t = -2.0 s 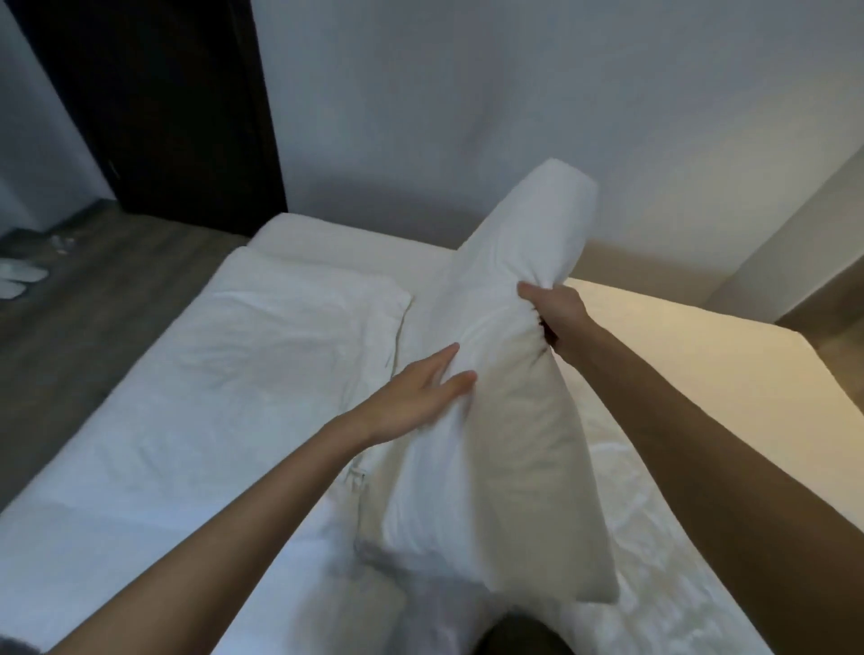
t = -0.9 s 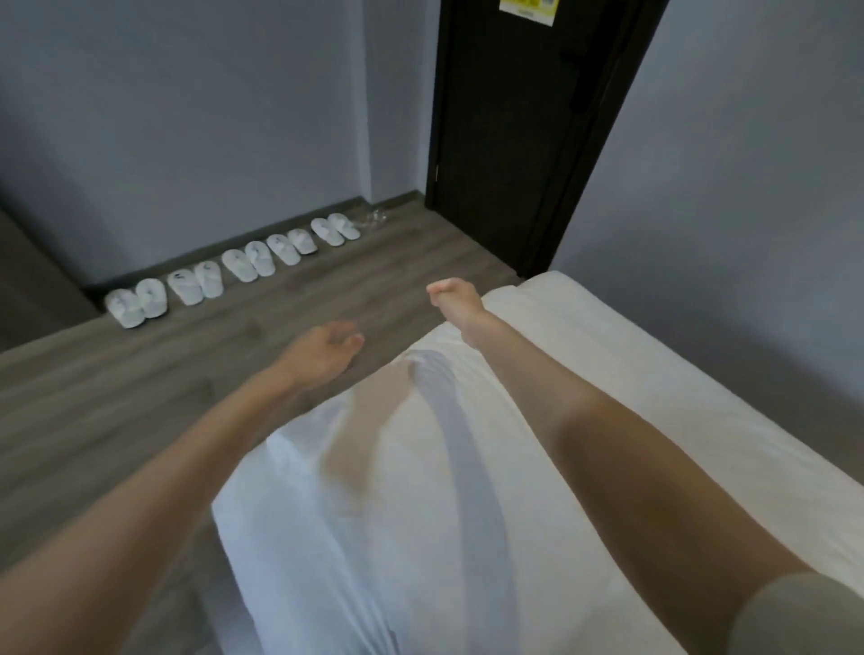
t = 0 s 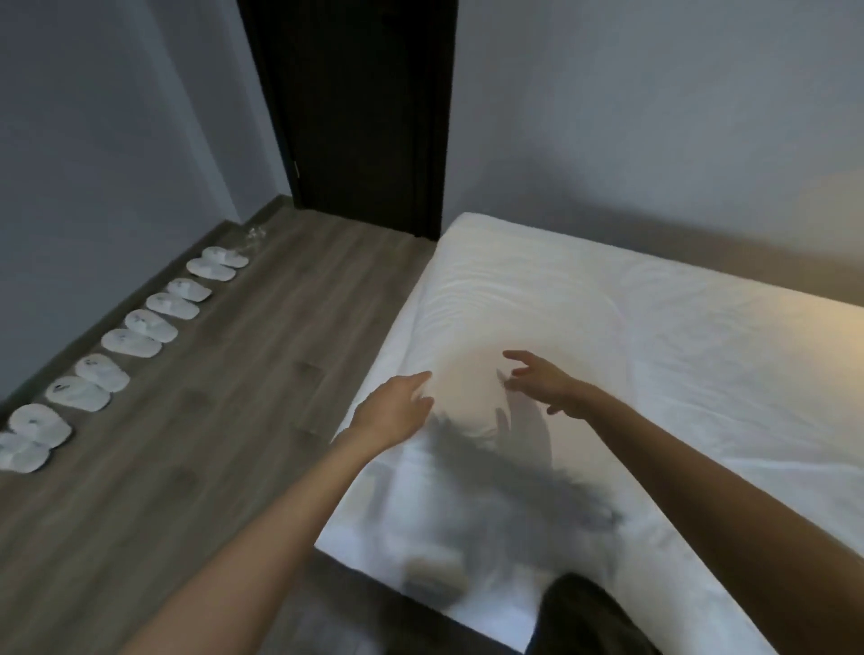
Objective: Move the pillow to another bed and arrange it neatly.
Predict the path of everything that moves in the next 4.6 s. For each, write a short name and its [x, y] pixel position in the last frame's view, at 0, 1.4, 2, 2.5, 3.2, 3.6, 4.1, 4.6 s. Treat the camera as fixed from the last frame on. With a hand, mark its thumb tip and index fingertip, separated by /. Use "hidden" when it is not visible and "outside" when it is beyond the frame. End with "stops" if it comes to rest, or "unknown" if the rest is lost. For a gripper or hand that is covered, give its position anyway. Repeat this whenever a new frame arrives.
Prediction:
white pillow: [506, 392] [506, 392] [506, 392] [500, 309] [523, 308] [506, 319] stops
left hand: [428, 395]/[427, 368] [211, 330]/[239, 297] [322, 264]/[351, 233] [405, 279]/[441, 268] [490, 236]/[503, 240] [464, 252]/[478, 262] [492, 337]/[519, 347] [474, 380]/[502, 387]
right hand: [504, 378]/[504, 351] [309, 402]/[328, 365] [386, 390]/[436, 349] [408, 410]/[453, 379] [422, 357]/[447, 345] [404, 365]/[422, 374] [471, 361]/[500, 369] [460, 401]/[487, 418]

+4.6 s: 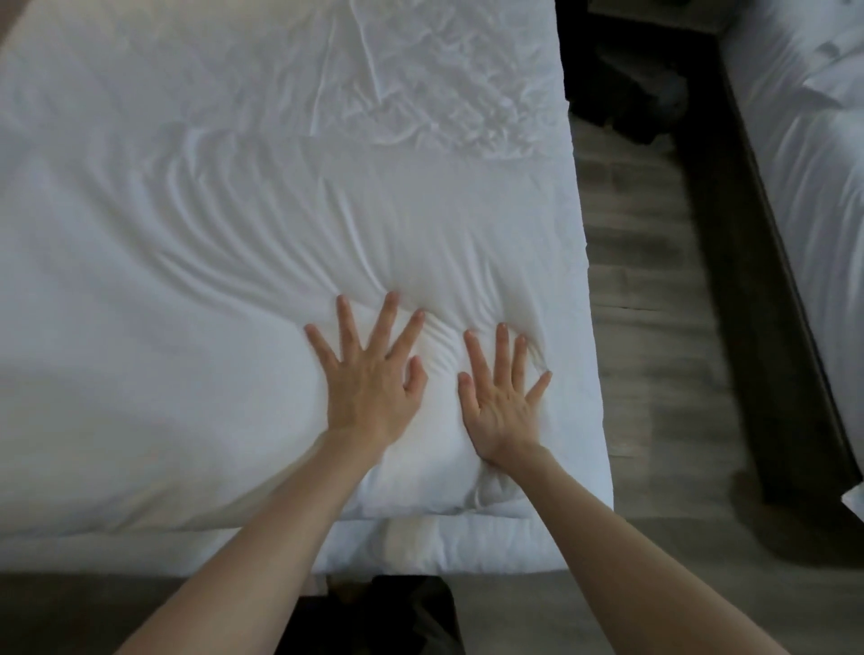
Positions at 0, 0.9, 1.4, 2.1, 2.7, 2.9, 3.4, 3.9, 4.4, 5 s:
left hand: [414, 362]/[413, 315] [379, 383]/[369, 327] [320, 336]/[307, 275] [291, 247]/[288, 200] [394, 364]/[381, 322] [406, 404]/[391, 357] [393, 520]/[385, 445] outside outside outside
right hand: [466, 373]/[475, 328] [524, 404]/[525, 357] [458, 281]/[461, 228] [359, 209]/[376, 174] [493, 280]/[509, 233] [454, 365]/[456, 315] [556, 473]/[543, 415] outside outside outside

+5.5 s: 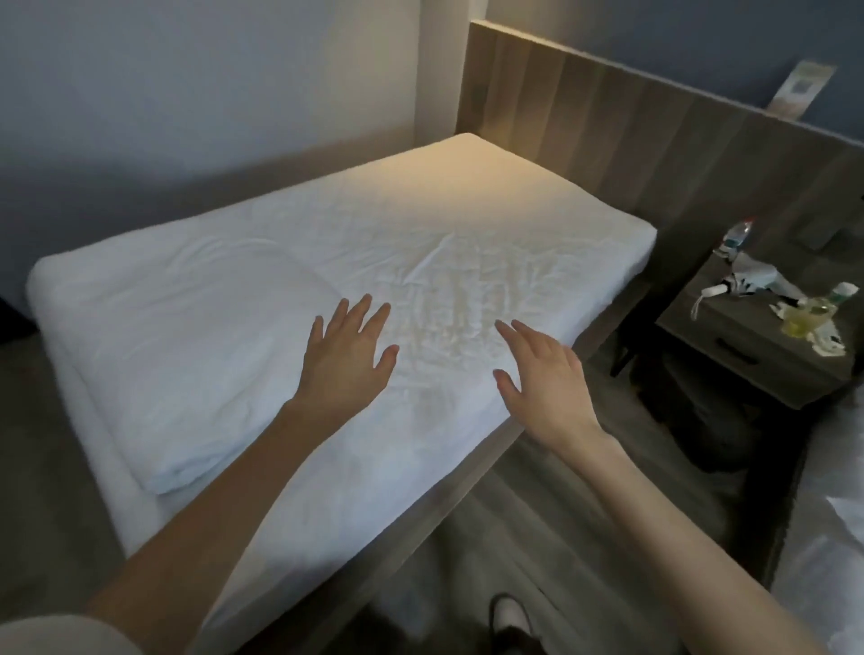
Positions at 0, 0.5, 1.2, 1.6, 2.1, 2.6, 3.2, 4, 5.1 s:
white pillow: [196, 344] [196, 344] [196, 344] [196, 344] [226, 347] [227, 354] [248, 359] [448, 360] [622, 209]
left hand: [391, 342]/[382, 299] [276, 353]/[231, 325] [93, 360]/[14, 351] [93, 347]/[43, 369] [132, 337]/[76, 373] [123, 345]/[92, 393] [121, 331]/[114, 377] [354, 330]/[352, 378] [573, 160]/[555, 193]
right hand: [498, 366]/[503, 318] [422, 284]/[412, 247] [282, 254]/[305, 232] [259, 280]/[291, 265] [260, 286]/[305, 276] [267, 291]/[303, 290] [305, 278]/[327, 294] [509, 282]/[522, 299] [687, 145]/[687, 160]

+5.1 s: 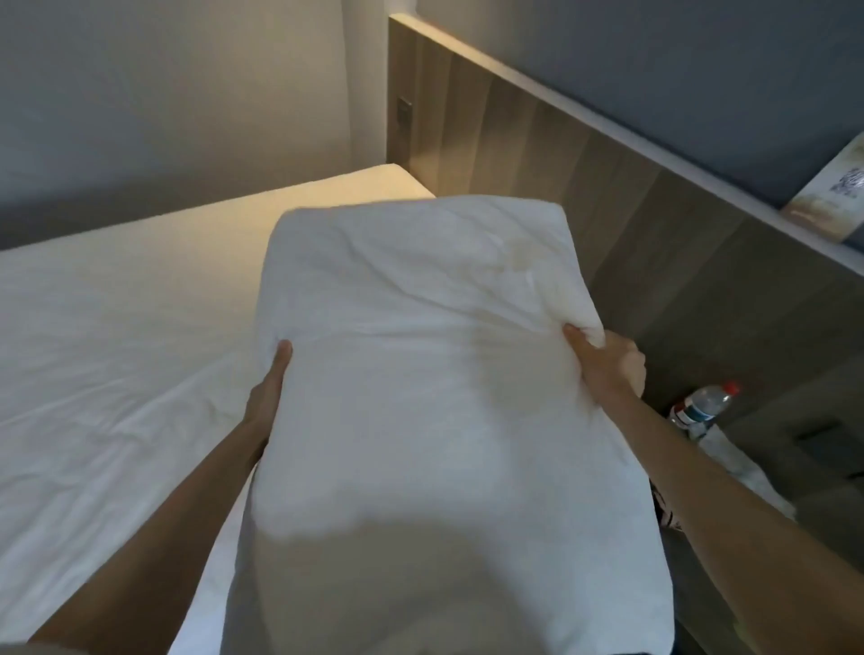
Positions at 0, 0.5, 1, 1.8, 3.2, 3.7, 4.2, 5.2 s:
white pillow: [439, 412] [472, 300] [465, 234] [453, 259] stops
right hand: [569, 323]/[579, 341] [577, 199]/[584, 223] [529, 171]/[534, 172] [488, 250]/[488, 232] [457, 211]/[461, 203] [525, 262]/[528, 250] [516, 291]/[506, 272] [500, 198]/[500, 177]

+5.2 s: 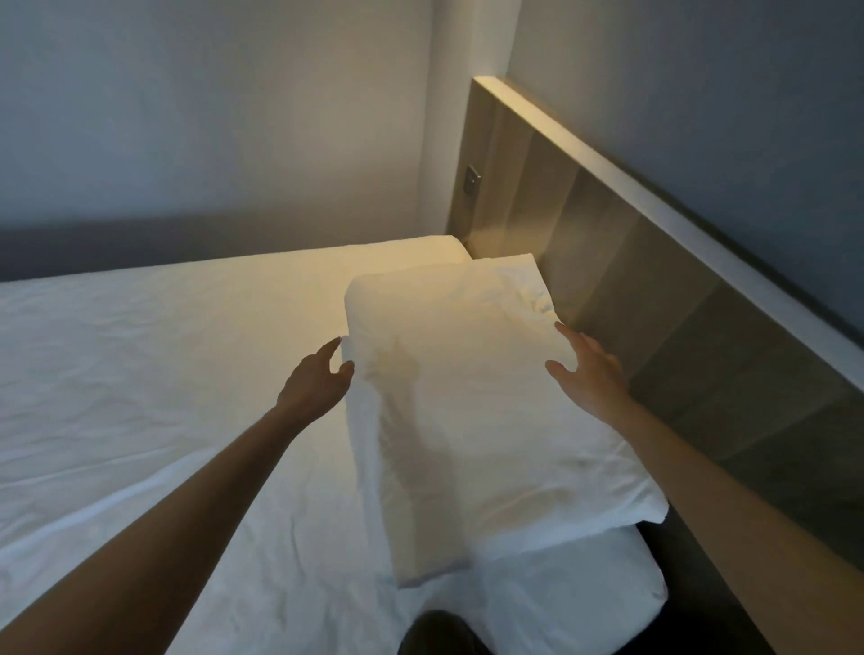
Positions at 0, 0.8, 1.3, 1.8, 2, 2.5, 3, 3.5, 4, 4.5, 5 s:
white pillow: [479, 398] [449, 366] [446, 375] [442, 357] [433, 375] [454, 374] stops
left hand: [349, 360]/[337, 334] [395, 304]/[351, 300] [377, 307]/[368, 332] [352, 289]/[332, 321] [344, 312]/[331, 340] [431, 304]/[428, 288] [403, 299]/[396, 281] [443, 360]/[434, 343] [457, 467]/[443, 431] [439, 514]/[435, 448] [594, 650]/[554, 521]
right hand: [547, 361]/[554, 326] [487, 287]/[520, 268] [498, 292]/[523, 276] [511, 255]/[514, 255] [488, 290]/[493, 273] [435, 307]/[424, 292] [462, 285]/[459, 271] [501, 335]/[500, 320] [560, 442]/[578, 419] [587, 480]/[592, 420] [723, 589]/[735, 498]

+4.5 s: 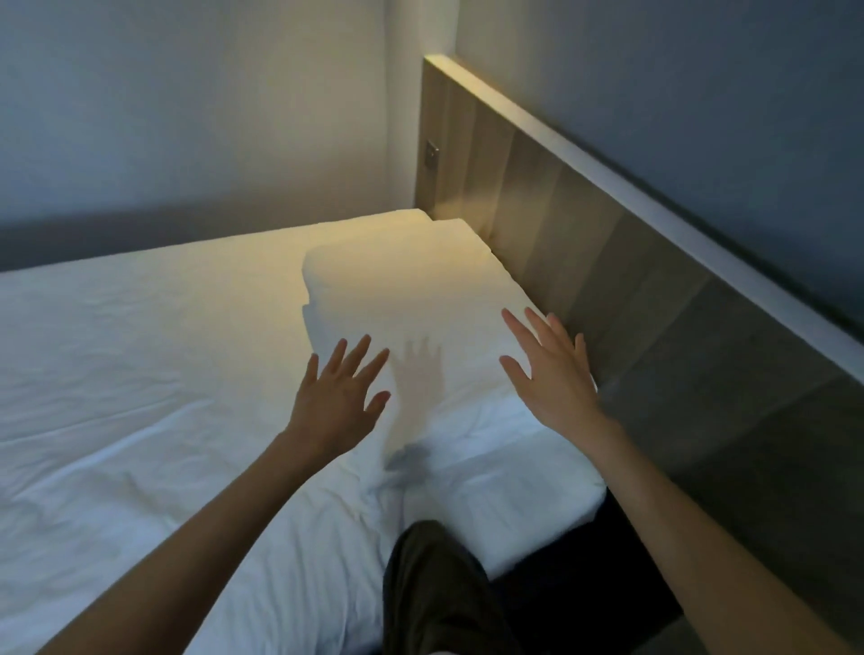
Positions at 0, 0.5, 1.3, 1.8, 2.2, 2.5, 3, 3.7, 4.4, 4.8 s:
left hand: [389, 386]/[385, 341] [481, 424]/[457, 352] outside unknown
right hand: [503, 353]/[506, 308] [578, 390]/[587, 329] outside unknown

